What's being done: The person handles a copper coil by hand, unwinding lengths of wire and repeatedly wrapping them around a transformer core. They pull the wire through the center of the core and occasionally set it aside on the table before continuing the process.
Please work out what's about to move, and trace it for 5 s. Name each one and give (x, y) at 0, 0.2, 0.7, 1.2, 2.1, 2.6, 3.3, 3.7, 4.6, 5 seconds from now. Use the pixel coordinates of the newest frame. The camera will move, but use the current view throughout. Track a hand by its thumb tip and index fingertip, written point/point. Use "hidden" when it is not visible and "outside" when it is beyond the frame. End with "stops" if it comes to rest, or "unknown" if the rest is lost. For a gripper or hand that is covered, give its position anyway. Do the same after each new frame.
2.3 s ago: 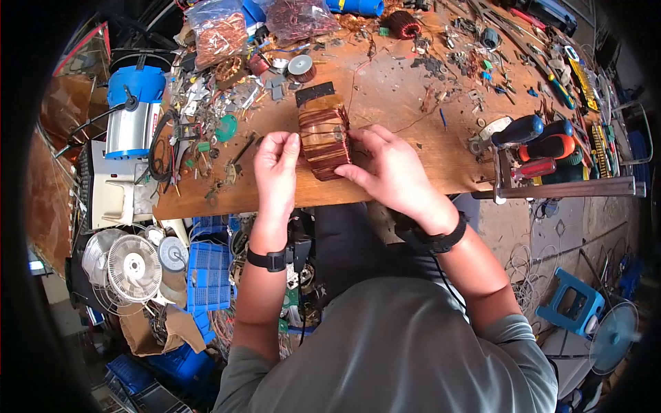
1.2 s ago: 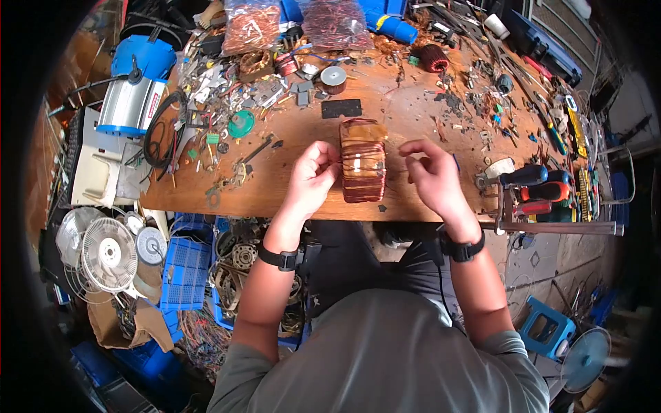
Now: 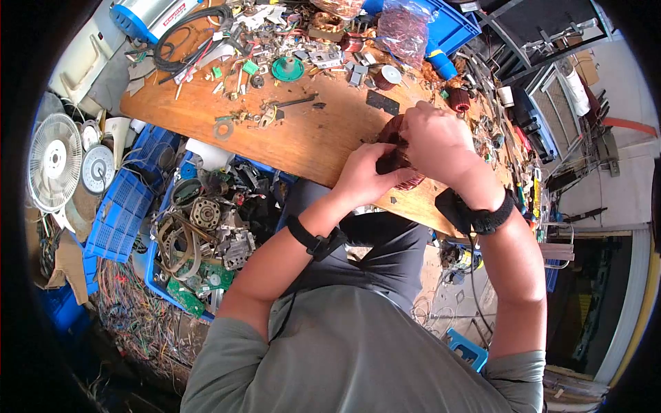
copper-wound toroidal transformer core: (398, 155) (409, 147) (404, 163) (413, 148) (414, 150) (379, 153) (412, 148) (388, 155) (401, 164) (415, 147)
loose copper wire strand: (433, 143) (438, 139) (423, 193) (447, 122) (449, 193) (492, 134) (520, 157) (470, 116) (477, 118) (504, 124)
left hand: (409, 176)/(397, 156) (410, 164)/(397, 146) (412, 159)/(399, 150) (413, 157)/(403, 145) (414, 156)/(403, 138) (399, 158)/(391, 145) (410, 156)/(402, 142) (403, 157)/(395, 145) (408, 155)/(401, 142) (413, 155)/(405, 143)
right hand: (412, 138)/(415, 131) (437, 137)/(442, 130) (416, 137)/(414, 128) (435, 136)/(435, 132) (464, 120)/(460, 111) (435, 140)/(437, 130) (551, 154)/(564, 141) (428, 145)/(430, 137) (437, 142)/(440, 133) (548, 130)/(559, 121)

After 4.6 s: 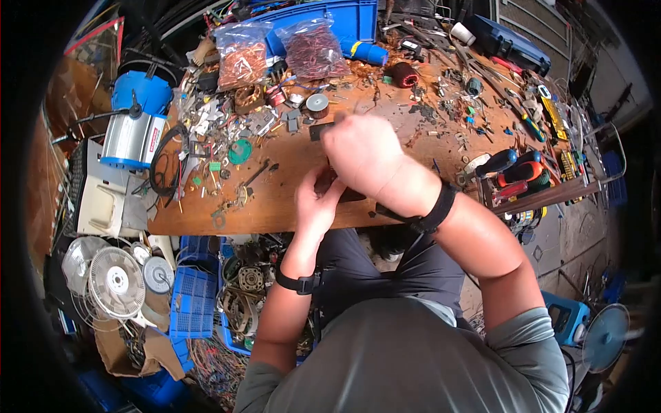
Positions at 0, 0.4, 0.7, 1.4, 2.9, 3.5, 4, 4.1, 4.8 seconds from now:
copper-wound toroidal transformer core: (343, 186) (347, 164) (333, 183) (347, 163) (356, 180) (357, 172) (355, 164) stops
loose copper wire strand: (374, 103) (383, 96) (369, 105) (426, 91) (392, 137) (389, 133) (346, 128) (347, 127) (353, 124)
left hand: (342, 176)/(334, 166) (344, 174)/(339, 165) (342, 180)/(333, 170) (344, 176)/(338, 165) (367, 145)/(359, 142) (359, 141)/(352, 137) (338, 143)/(335, 141) (337, 141)/(334, 139) (343, 141)/(337, 127)
right hand: (343, 157)/(344, 146) (445, 56)/(449, 34) (337, 162)/(334, 147) (444, 81)/(447, 64) (399, 167)/(398, 169) (352, 197)/(372, 177) (352, 192)/(371, 172) stops

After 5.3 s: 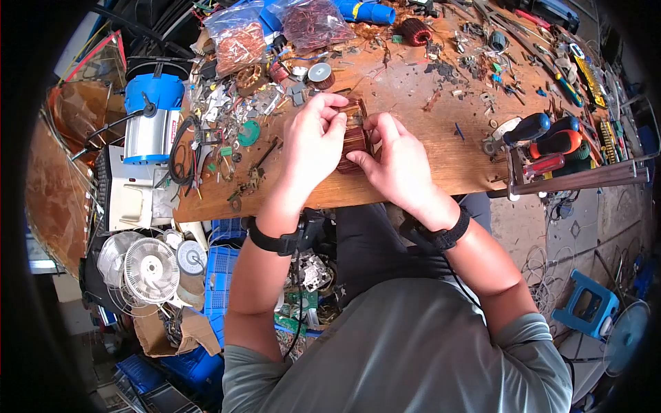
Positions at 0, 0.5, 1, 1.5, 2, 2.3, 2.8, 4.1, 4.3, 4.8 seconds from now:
copper-wound toroidal transformer core: (352, 134) (353, 136) (355, 130) (351, 129) (354, 125) (354, 116) (356, 113) (352, 122) stops
loose copper wire strand: (354, 88) (369, 98) (372, 94) (376, 134) (375, 86) (367, 137) (385, 155) (359, 184) (376, 87) (402, 170)
left hand: (342, 119)/(341, 107) (369, 148)/(352, 112) (365, 149)/(350, 106) (362, 141)/(355, 99) (370, 143)/(336, 89) (369, 137)/(332, 86) (372, 132)/(353, 82) (371, 147)/(367, 101) (372, 149)/(368, 94) (374, 150)/(367, 90)
right hand: (356, 155)/(370, 128) (375, 139)/(373, 130) (376, 131)/(376, 123) (377, 132)/(378, 130) (367, 126)/(375, 123) (364, 141)/(368, 141) (395, 172)/(404, 168) (359, 166)/(380, 166) (353, 149)/(369, 155) (451, 259)/(453, 243)

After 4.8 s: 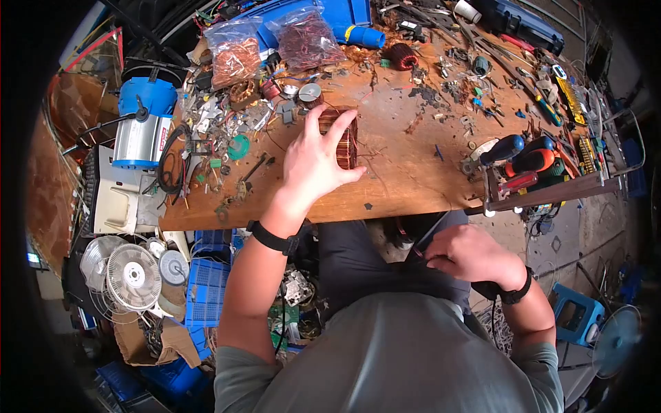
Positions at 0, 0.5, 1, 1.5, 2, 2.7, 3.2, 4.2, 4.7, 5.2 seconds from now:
copper-wound toroidal transformer core: (341, 140) (340, 142) (342, 142) (340, 146) (344, 155) (326, 150) (327, 149) (335, 154) stops
loose copper wire strand: (383, 188) (358, 189) (390, 185) (361, 195) (371, 185) (383, 203) (381, 202) (372, 196) (381, 201) (395, 192)
left hand: (358, 169)/(354, 113) (353, 176)/(353, 113) (354, 174)/(338, 107) (348, 180)/(349, 115) (348, 189)/(364, 142) (361, 179)/(379, 146) (362, 189)/(365, 144) (323, 156)/(312, 133) (326, 138)/(307, 126) (320, 146)/(303, 131)
right hand: (429, 271)/(431, 256) (351, 167)/(363, 166) (404, 244)/(407, 240) (353, 167)/(361, 163) (380, 204)/(386, 202) (403, 225)/(407, 223) (404, 226)/(410, 223) (341, 166)/(356, 178) (415, 219)/(424, 240) (456, 194)/(444, 208)

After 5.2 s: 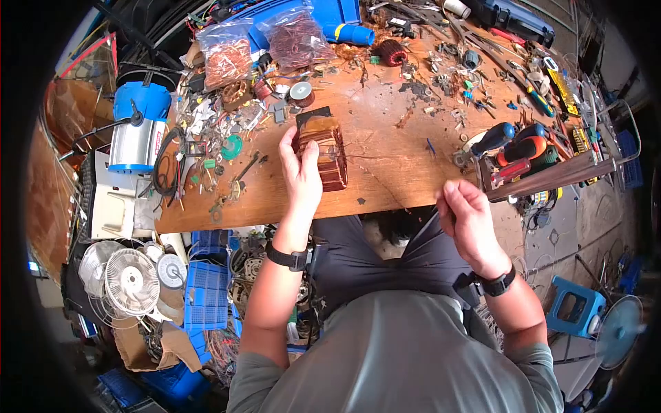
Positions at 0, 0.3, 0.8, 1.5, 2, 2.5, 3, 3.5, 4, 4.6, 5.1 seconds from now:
copper-wound toroidal transformer core: (325, 154) (323, 147) (322, 139) (318, 151) (318, 149) (319, 149) (318, 148) stops
loose copper wire strand: (386, 184) (399, 159) (398, 156) (366, 198) (405, 177) (389, 190) (373, 158) (395, 144) (281, 161) (356, 129) (365, 136)
left hand: (310, 141)/(294, 127) (312, 126)/(299, 119) (316, 101)/(314, 103) (307, 128)/(302, 118) (306, 130)/(302, 119) (305, 127)/(302, 117) (303, 126)/(301, 116) (277, 161)/(286, 140) (255, 147)/(256, 143) (249, 187)/(251, 161) (222, 149)/(227, 149)
right hand: (447, 183)/(436, 198) (537, 192)/(519, 213) (543, 240)/(535, 264) (529, 111)/(502, 105) (451, 26)/(452, 19) (405, 224)/(408, 180) (380, 163)/(374, 159) (337, 150)/(326, 149) (360, 151)/(354, 137) (339, 155)/(334, 155) (377, 140)/(375, 134)

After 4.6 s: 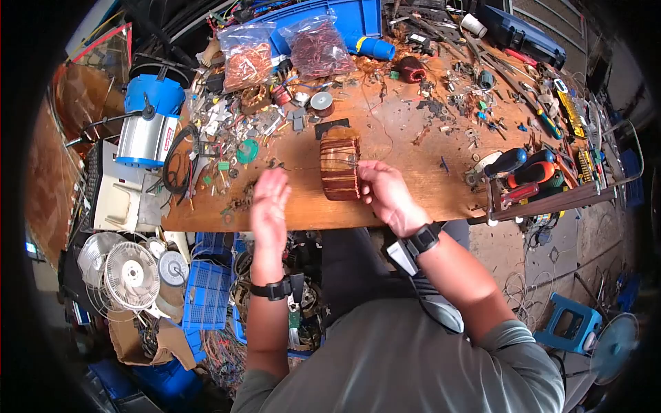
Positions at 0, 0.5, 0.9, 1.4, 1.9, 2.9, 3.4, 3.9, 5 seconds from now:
loose copper wire strand: (377, 145) (386, 152) (199, 189) (411, 162) (388, 162) (434, 165) (368, 101) (295, 137) (386, 133)
left hand: (268, 194)/(270, 168) (243, 154)/(249, 154) (185, 133)/(191, 134) (248, 153)/(251, 147) (297, 155)/(297, 158) (300, 158)/(299, 137) (212, 142)/(218, 133) (270, 148)/(274, 129) (309, 170)/(308, 165)
right hand: (359, 168)/(353, 168) (398, 157)/(396, 151) (296, 245)/(294, 157) (454, 131)/(443, 132) (412, 206)/(429, 143) (332, 170)/(317, 130) (407, 113)/(402, 94) (350, 139)/(337, 125) (399, 153)/(397, 133)

